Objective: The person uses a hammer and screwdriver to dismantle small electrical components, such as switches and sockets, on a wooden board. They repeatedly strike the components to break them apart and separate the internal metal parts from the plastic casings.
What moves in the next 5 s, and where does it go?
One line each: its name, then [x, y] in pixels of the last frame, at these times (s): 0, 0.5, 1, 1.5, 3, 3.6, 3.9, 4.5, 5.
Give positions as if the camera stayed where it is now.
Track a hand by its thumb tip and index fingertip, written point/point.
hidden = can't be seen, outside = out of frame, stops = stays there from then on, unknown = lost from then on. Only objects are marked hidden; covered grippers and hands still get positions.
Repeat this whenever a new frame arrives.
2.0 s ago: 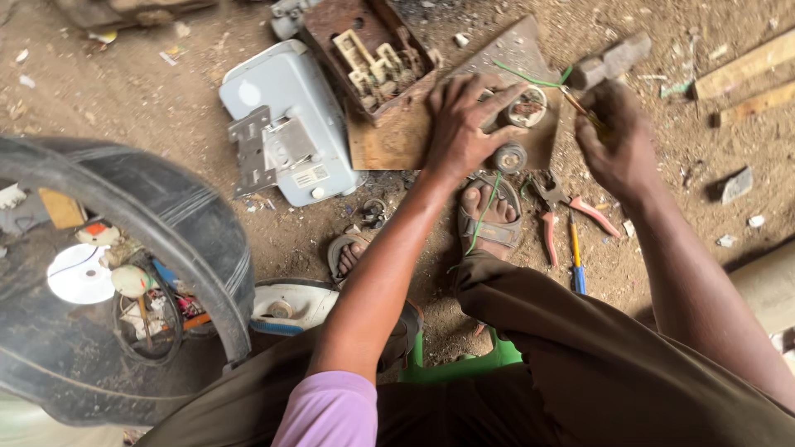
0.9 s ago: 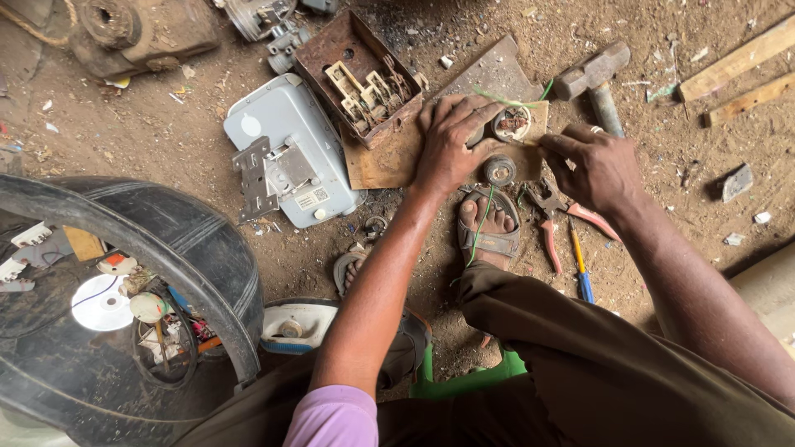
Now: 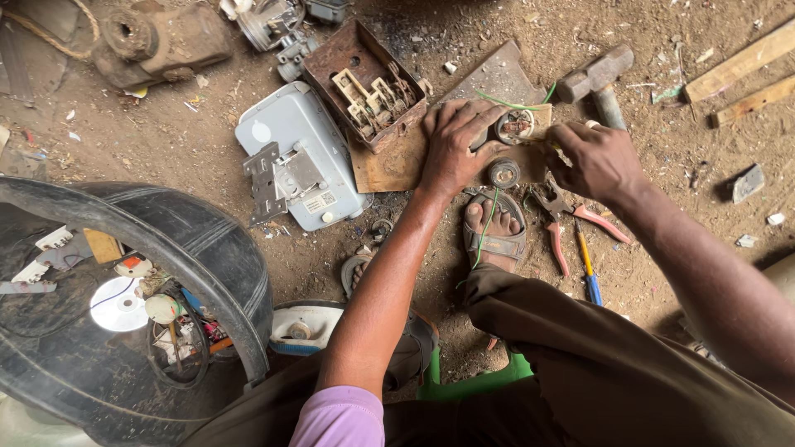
small yellow-handled screwdriver: [555, 150] [542, 138] [559, 135] [577, 133] [643, 75] [605, 79] [638, 97] [642, 124] [575, 84]
wooden board with round switches: [445, 150] [445, 150] [445, 150] [445, 150] [445, 150] [445, 150] [451, 146] [461, 195] [470, 183]
rusty metal fuse box: [365, 86] [365, 86] [365, 86] [365, 86] [365, 86] [365, 86] [365, 86] [372, 105] [381, 109]
round white ceramic socket: [515, 125] [515, 125] [515, 125] [515, 125] [515, 125] [515, 125] [517, 127] [505, 180] [529, 172]
curved broken socket casing: hidden hidden hidden hidden [611, 56] [628, 15] stops
short green wire: [499, 101] [499, 101] [499, 101] [499, 101] [499, 101] [588, 71] [646, 60] [660, 91] [540, 70]
left hand: [508, 152]/[507, 108] [503, 153]/[503, 110] [511, 159]/[500, 110] [509, 160]/[507, 111] [505, 147]/[499, 92] [508, 141]/[503, 98] [509, 156]/[502, 101] [508, 213]/[503, 160] [524, 200]/[522, 144]
right hand: [556, 153]/[556, 132] [545, 144]/[532, 134] [534, 158]/[524, 144] [562, 137]/[571, 128] [616, 75]/[623, 61] [577, 83]/[576, 86] [611, 88]/[607, 93] [611, 124]/[609, 127] [557, 91]/[554, 91]

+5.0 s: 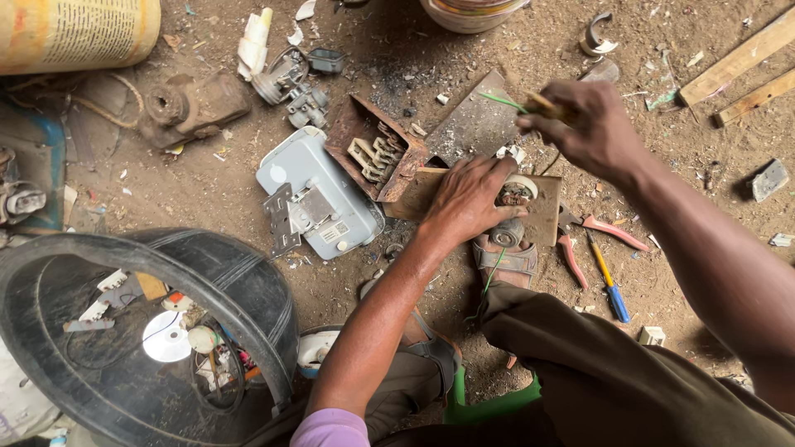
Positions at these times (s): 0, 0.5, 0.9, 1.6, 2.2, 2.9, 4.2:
small yellow-handled screwdriver: [544, 107] [571, 140] [574, 154] [568, 147] [568, 156] [564, 146] [543, 195]
wooden board with round switches: [470, 206] [478, 175] [481, 177] [480, 175] [481, 177] [481, 181] [473, 234]
rusty metal fuse box: [375, 150] [369, 148] [376, 156] [376, 156] [376, 156] [376, 156] [380, 171]
round white ceramic socket: [518, 191] [518, 154] [520, 150] [519, 146] [520, 149] [518, 156] [499, 237]
short green wire: [503, 101] [509, 68] [516, 34] [516, 34] [516, 34] [516, 34] hidden
left hand: [522, 217]/[511, 165] [532, 173]/[511, 139] [497, 153]/[510, 134] [509, 153]/[508, 135] [513, 153]/[515, 123] [521, 162]/[515, 134] [518, 245]/[499, 220]
right hand: [527, 115]/[527, 115] [556, 141]/[554, 125] [544, 167]/[551, 143] [542, 161]/[546, 137] [541, 167]/[547, 144] [571, 129]/[539, 146] [525, 205]/[509, 194]

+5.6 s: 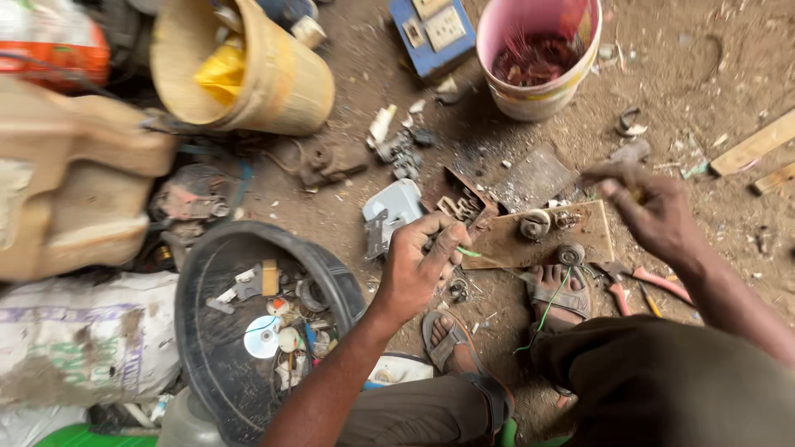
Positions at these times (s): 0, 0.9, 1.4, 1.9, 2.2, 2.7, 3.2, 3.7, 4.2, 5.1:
small yellow-handled screwdriver: [627, 189] [542, 266] [602, 303] [494, 388] [492, 391] [483, 394] [474, 392] [461, 385] [473, 366] [472, 359]
round white ceramic socket: [437, 246] [380, 415] outside [392, 430] [392, 411] [380, 418] [389, 413] [422, 413] [423, 419] [430, 383]
left hand: [459, 228]/[466, 246] [370, 376]/[391, 396] outside/[384, 425] outside/[405, 401] [372, 405]/[403, 395] [334, 389]/[397, 412] [354, 384]/[400, 403] [395, 384]/[407, 402] [408, 426]/[427, 384] [412, 417]/[438, 384]
right hand: [604, 187]/[593, 176] [540, 283]/[521, 261] [565, 334]/[547, 283] [494, 410]/[481, 363] [496, 412]/[471, 370] [498, 415]/[487, 382] [496, 409]/[477, 371] [454, 424]/[456, 375] [463, 391]/[464, 365] [463, 389]/[464, 346]

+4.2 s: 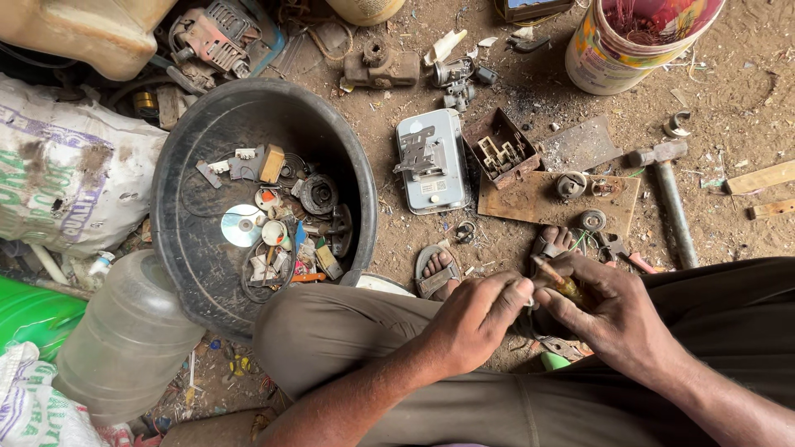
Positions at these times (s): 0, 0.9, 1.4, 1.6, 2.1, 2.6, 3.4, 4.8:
small yellow-handled screwdriver: [559, 281] [562, 273] [555, 296] [549, 299] [547, 307] [542, 309] [543, 318] [527, 326]
round white ceramic socket: [527, 299] [521, 280] [477, 270] [482, 281] [487, 291] [487, 292] [498, 305] [506, 320]
left hand: [525, 292]/[525, 276] [524, 289]/[544, 273] [470, 279]/[497, 269] [474, 271]/[497, 276] [474, 283]/[496, 288] [476, 285]/[497, 289] [489, 297]/[503, 304] [500, 309]/[506, 314]
right hand: [545, 302]/[542, 283] [546, 299]/[551, 262] [558, 317]/[554, 278] [562, 318]/[553, 285] [565, 324]/[554, 296] [568, 327]/[552, 300] [565, 335]/[549, 310] [566, 355]/[545, 313]

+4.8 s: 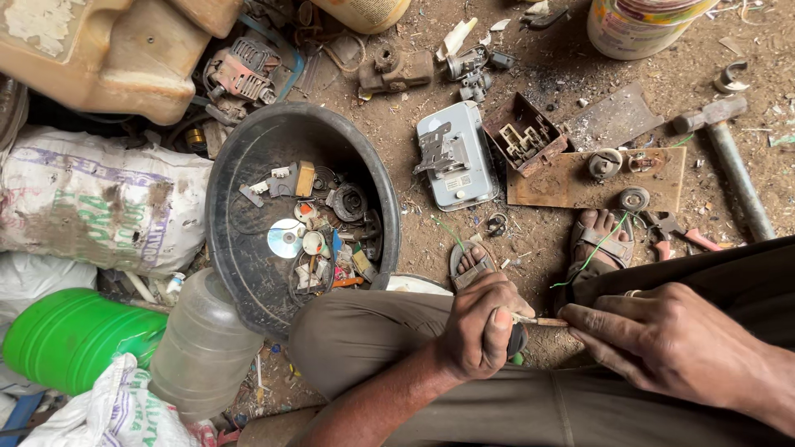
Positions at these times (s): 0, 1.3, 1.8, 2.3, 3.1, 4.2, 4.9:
small yellow-handled screwdriver: [551, 322] [561, 348] [558, 340] [544, 313] [681, 299] hidden hidden
long yellow screwdriver with blue handle: hidden hidden hidden hidden hidden [608, 284] [543, 318]
round white ceramic socket: [515, 319] [542, 338] [536, 331] [512, 306] [385, 243] [416, 290] [394, 282]
left hand: [506, 310]/[518, 312] [531, 332]/[536, 331] [525, 326]/[534, 325] [494, 307]/[513, 308] [401, 241]/[393, 228] [399, 250]/[432, 280] [361, 264]/[386, 271]
right hand: [594, 350]/[570, 307] [593, 369]/[580, 355] [590, 359]/[577, 339] [584, 342]/[583, 317] [673, 303]/[702, 292] [626, 318]/[626, 296] [584, 336]/[573, 312]

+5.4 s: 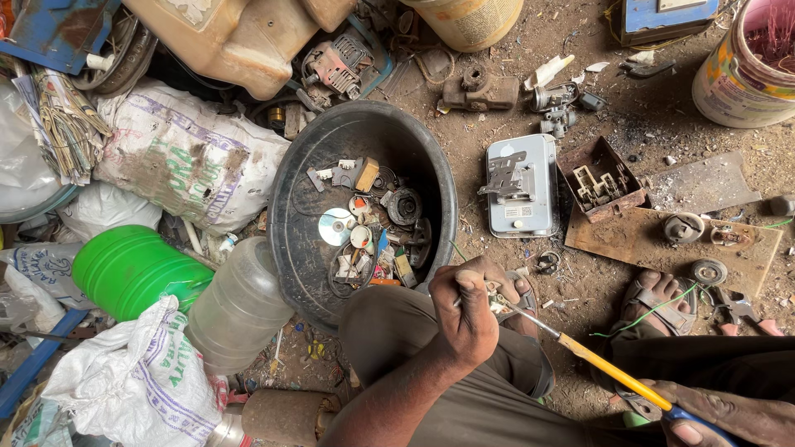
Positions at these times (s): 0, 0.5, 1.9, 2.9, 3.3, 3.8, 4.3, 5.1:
long yellow screwdriver with blue handle: [621, 377] [624, 379] [614, 377] [620, 391] [617, 387] [618, 382] [662, 323] [700, 327]
round white ceramic socket: [493, 298] [500, 302] [507, 320] [510, 330] [515, 332] [518, 329] [560, 297] [576, 303]
left hand: [469, 278]/[496, 296] [481, 282]/[506, 295] [497, 290]/[520, 316] [504, 305]/[523, 327] [507, 311]/[531, 326] [509, 302]/[538, 320] [535, 260]/[586, 289] [565, 310]/[583, 278]
right hand: [668, 413]/[656, 383] [674, 418]/[662, 387] [663, 422]/[651, 381] [674, 440]/[650, 394] [675, 438]/[657, 392] [678, 430]/[656, 383] [643, 381]/[653, 343] [678, 381]/[680, 372]

